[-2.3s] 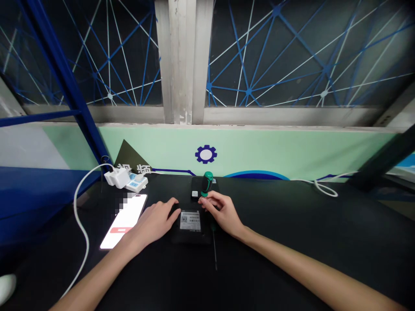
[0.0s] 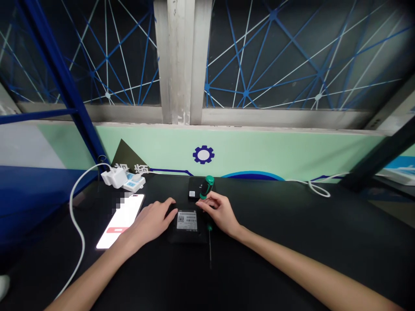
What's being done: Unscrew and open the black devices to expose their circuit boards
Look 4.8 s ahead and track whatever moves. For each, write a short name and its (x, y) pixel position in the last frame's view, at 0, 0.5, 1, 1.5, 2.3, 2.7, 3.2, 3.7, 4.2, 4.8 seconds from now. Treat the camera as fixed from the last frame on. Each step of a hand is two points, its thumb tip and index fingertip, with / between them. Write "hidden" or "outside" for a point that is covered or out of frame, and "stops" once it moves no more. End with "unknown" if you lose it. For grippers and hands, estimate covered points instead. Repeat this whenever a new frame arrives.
left hand: (177, 208)/(175, 204) (176, 208)/(175, 205) (176, 209)/(174, 204) (176, 210)/(175, 205) (177, 209)/(174, 202) (177, 210)/(174, 202) (175, 208)/(171, 205) (175, 208)/(168, 215) stops
right hand: (197, 203)/(204, 206) (197, 201)/(198, 205) (196, 202)/(197, 203) (196, 202)/(201, 203) (196, 202)/(199, 204) (197, 201)/(201, 204) (197, 200)/(196, 202) (197, 200)/(202, 204) (197, 201)/(195, 203) (197, 200)/(195, 203)

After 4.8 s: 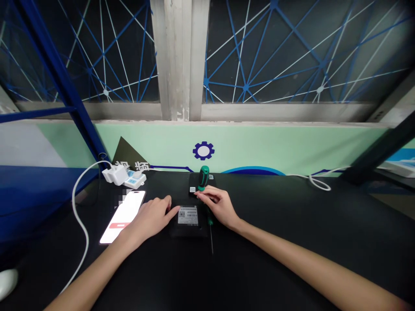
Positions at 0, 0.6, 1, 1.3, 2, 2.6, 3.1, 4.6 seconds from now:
green and black screwdriver: (202, 184) (208, 182) (214, 185) (217, 193) (214, 198) (210, 201) (214, 195) (224, 198)
left hand: (178, 206)/(168, 213) (178, 206)/(168, 213) (179, 206)/(168, 213) (178, 205)/(171, 205) (179, 205)/(175, 200) (180, 206)/(182, 196) (179, 208)/(172, 209) (174, 205)/(161, 221)
right hand: (198, 195)/(196, 198) (203, 192)/(198, 195) (203, 191)/(200, 194) (203, 191)/(199, 194) (204, 191)/(200, 200) (198, 196)/(195, 203) (203, 189)/(201, 193) (215, 188)/(214, 204)

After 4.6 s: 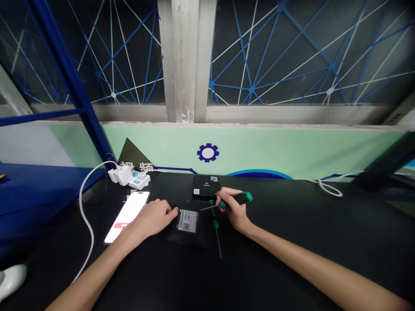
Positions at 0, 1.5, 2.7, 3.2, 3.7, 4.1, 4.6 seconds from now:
green and black screwdriver: (230, 201) (208, 188) (204, 190) stops
left hand: (178, 207)/(164, 223) (178, 232)/(177, 208) (180, 231)/(177, 206) stops
right hand: (219, 190)/(219, 207) (206, 193)/(203, 193) (200, 199)/(197, 205) (198, 201)/(205, 201) (198, 199)/(201, 202) (197, 203)/(206, 201) (199, 200)/(199, 203)

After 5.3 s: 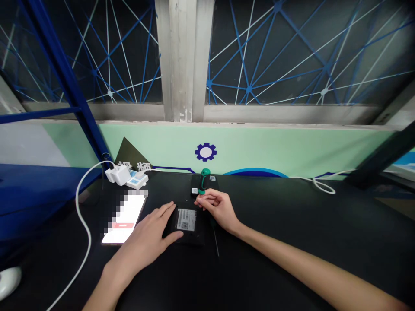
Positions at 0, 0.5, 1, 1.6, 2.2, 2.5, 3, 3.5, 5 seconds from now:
green and black screwdriver: (202, 187) (201, 187) (203, 187) (203, 188) (203, 186) (205, 185) (213, 186) (215, 195) (209, 204)
right hand: (197, 199)/(201, 201) (197, 200)/(196, 204) (196, 200)/(200, 201) (195, 201)/(198, 203) (198, 200)/(199, 202) (199, 197)/(198, 200) (204, 193)/(200, 196) (202, 193)/(200, 197) (200, 197)/(199, 205)

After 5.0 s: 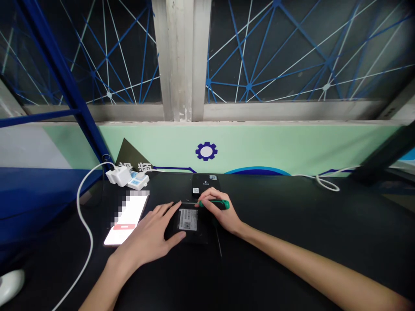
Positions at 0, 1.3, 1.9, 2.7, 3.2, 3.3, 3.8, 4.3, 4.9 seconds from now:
green and black screwdriver: (210, 204) (211, 198) (212, 199) (214, 200) (213, 200) (213, 200) (214, 200) (225, 200) (219, 194)
black device with large white label: (188, 222) (188, 232) (184, 228) (185, 227) (185, 227) (185, 227) (185, 225) stops
left hand: (183, 231)/(180, 202) (170, 219)/(163, 228) (170, 218)/(161, 234) (169, 217)/(163, 230) (175, 219)/(169, 213) (178, 226)/(173, 208) (181, 237)/(174, 206) (183, 234)/(174, 204) (183, 233)/(175, 204)
right hand: (200, 198)/(200, 205) (204, 192)/(204, 198) (204, 192)/(204, 198) (208, 191)/(206, 195) (208, 191)/(206, 194) (208, 191)/(206, 195) (209, 191)/(207, 200) (212, 189)/(219, 202) (204, 184)/(214, 198)

